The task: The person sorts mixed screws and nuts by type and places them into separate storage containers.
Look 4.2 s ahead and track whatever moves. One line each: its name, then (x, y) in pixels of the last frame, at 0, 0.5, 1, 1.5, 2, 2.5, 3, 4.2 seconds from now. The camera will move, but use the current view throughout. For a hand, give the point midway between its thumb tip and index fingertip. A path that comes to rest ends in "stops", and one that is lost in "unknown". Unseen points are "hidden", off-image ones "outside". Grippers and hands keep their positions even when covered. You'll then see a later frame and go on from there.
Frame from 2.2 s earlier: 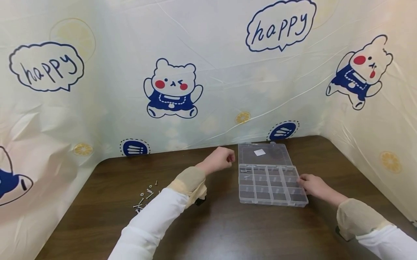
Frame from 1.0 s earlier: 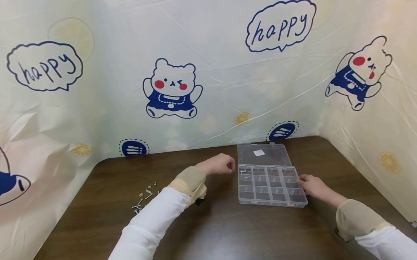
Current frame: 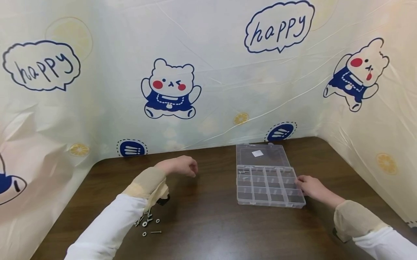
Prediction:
short silver screw: (146, 192) (146, 192) (146, 192) (146, 192) (149, 191) (151, 190) (150, 190) (164, 180)
left hand: (189, 175) (175, 177) (158, 182) (144, 189) (140, 193) (141, 192) (141, 194) (156, 180)

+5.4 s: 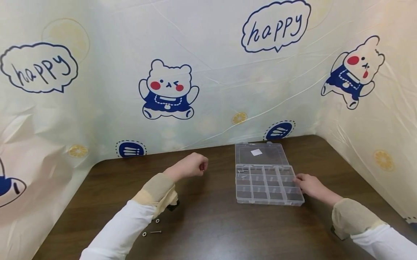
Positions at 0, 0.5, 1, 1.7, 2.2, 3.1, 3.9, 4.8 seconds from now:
short silver screw: (203, 171) (213, 169) (225, 163) (238, 161) (239, 163) hidden hidden hidden
left hand: (196, 171) (207, 169) (219, 163) (232, 161) (233, 164) (210, 169) (182, 170) (156, 180)

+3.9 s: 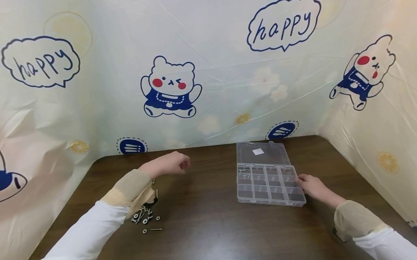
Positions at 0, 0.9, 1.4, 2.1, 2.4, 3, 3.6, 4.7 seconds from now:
small silver screw: (145, 192) (145, 192) (145, 192) (147, 191) (151, 188) (164, 178) (189, 175) (221, 166)
left hand: (180, 171) (153, 180) (142, 186) (138, 191) (141, 189) (156, 178) (181, 174) (213, 165)

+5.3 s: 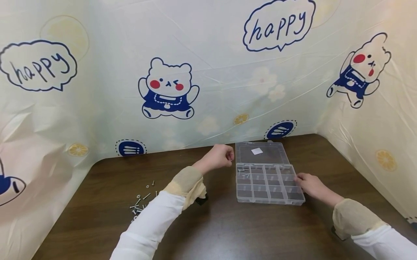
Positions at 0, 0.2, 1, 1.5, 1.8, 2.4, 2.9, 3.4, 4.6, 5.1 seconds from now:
small silver screw: (231, 162) (236, 160) (244, 165) (241, 169) hidden hidden hidden hidden hidden hidden
left hand: (224, 162) (229, 161) (237, 165) (234, 169) (227, 173) (210, 177) (198, 178) (186, 180) (150, 191) (134, 196)

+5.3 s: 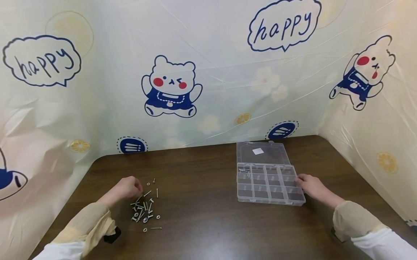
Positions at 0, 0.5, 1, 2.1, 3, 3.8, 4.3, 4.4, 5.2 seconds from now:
thin silver screw: (139, 199) (139, 199) (141, 198) (157, 189) (183, 177) (210, 170) (223, 168) (226, 167) (242, 164)
left hand: (132, 196) (131, 199) (133, 199) (150, 188) (175, 176) (201, 169) (215, 167) (218, 167) (236, 163)

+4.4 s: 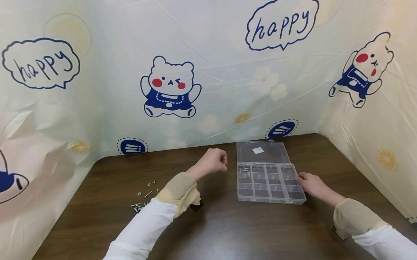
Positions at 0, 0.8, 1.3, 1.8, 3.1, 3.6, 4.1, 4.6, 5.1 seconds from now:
thin silver screw: (226, 167) (243, 163) (244, 166) hidden hidden hidden hidden hidden hidden
left hand: (218, 166) (236, 162) (237, 165) (224, 169) (184, 179) (166, 184) (154, 186) (150, 191) (151, 194)

